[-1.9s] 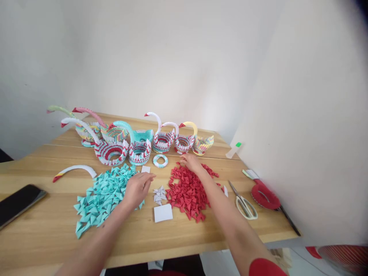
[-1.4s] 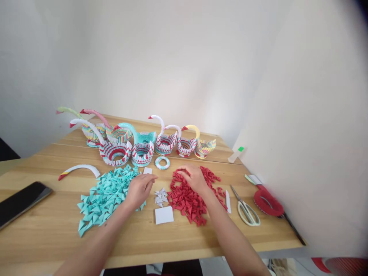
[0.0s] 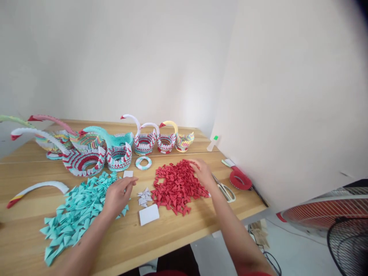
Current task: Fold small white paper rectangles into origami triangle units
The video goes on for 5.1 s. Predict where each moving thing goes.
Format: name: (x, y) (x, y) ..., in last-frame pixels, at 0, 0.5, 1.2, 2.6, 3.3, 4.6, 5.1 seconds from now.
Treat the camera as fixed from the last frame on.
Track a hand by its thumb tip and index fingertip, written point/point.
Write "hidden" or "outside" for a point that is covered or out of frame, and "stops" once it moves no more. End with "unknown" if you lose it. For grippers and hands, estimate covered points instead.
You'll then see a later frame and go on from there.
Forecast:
right hand: (190, 165)/(186, 162) (198, 169)/(196, 170) (188, 167)/(186, 168) (181, 172)/(176, 169) (164, 165)/(162, 166) (172, 162)/(170, 164) (169, 169)/(165, 170)

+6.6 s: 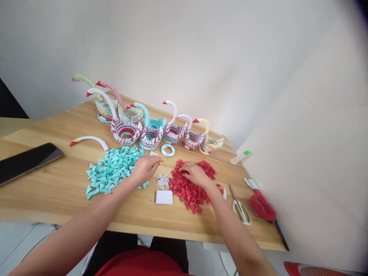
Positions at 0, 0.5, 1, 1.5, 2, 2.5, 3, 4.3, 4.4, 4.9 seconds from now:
left hand: (157, 162)/(163, 162) (157, 162)/(163, 162) (157, 162)/(163, 162) (157, 161)/(163, 162) (158, 163)/(164, 163) (169, 172)/(174, 167) (168, 172)/(169, 171) (172, 171)/(169, 173) (172, 170)/(168, 174) (173, 173)/(169, 171)
right hand: (183, 174)/(178, 172) (182, 173)/(181, 174) (185, 169)/(183, 172) (174, 175)/(175, 175) (170, 171)/(168, 169) (172, 172)/(169, 168) (172, 173)/(168, 168) (173, 171)/(173, 171) stops

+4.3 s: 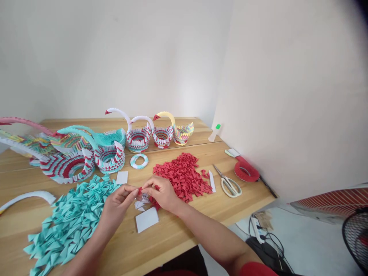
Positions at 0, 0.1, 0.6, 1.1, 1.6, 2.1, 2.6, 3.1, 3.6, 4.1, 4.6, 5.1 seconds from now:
left hand: (139, 191)/(138, 194) (138, 191)/(138, 195) (141, 193)/(139, 190) (140, 194)/(140, 198) (135, 189)/(135, 189) stops
right hand: (141, 189)/(141, 190) (141, 190)/(141, 189) (142, 188)/(141, 189) (142, 191)/(143, 191) (151, 178)/(152, 182) (199, 157)/(193, 156) (194, 159)/(191, 159) (196, 159)/(189, 157) (192, 160)/(190, 160) (190, 179)/(185, 176) (169, 203)/(168, 209) (181, 185)/(175, 182)

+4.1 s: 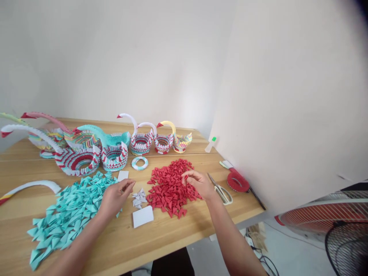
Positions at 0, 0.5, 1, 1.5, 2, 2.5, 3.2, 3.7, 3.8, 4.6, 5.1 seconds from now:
right hand: (186, 178)/(182, 177) (166, 198)/(165, 204) (177, 185)/(172, 182) (191, 171)/(187, 170) (185, 171)/(182, 171) (174, 183)/(170, 179) (189, 166)/(186, 165) (181, 180)/(180, 182) (177, 184)/(175, 188) (186, 161)/(187, 159) (187, 166)/(185, 165)

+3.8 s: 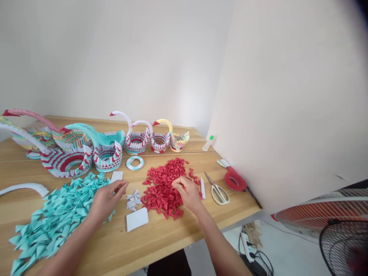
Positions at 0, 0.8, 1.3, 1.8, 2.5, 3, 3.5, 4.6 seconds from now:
right hand: (173, 185)/(171, 189) (183, 160)/(184, 158) (184, 166)/(182, 165) (182, 159)/(179, 159) (178, 163)/(175, 161) (179, 173)/(177, 169) (172, 167)/(169, 167) (166, 176)/(166, 178)

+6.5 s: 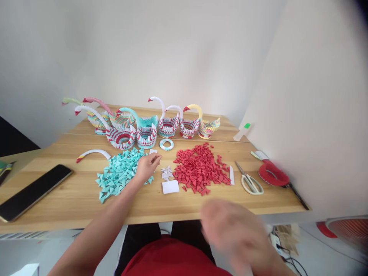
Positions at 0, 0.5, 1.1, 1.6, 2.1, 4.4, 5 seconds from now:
right hand: (209, 232)/(200, 224) (180, 187)/(176, 179) (177, 177)/(178, 177) (181, 173)/(179, 173) (193, 163)/(190, 161) unknown

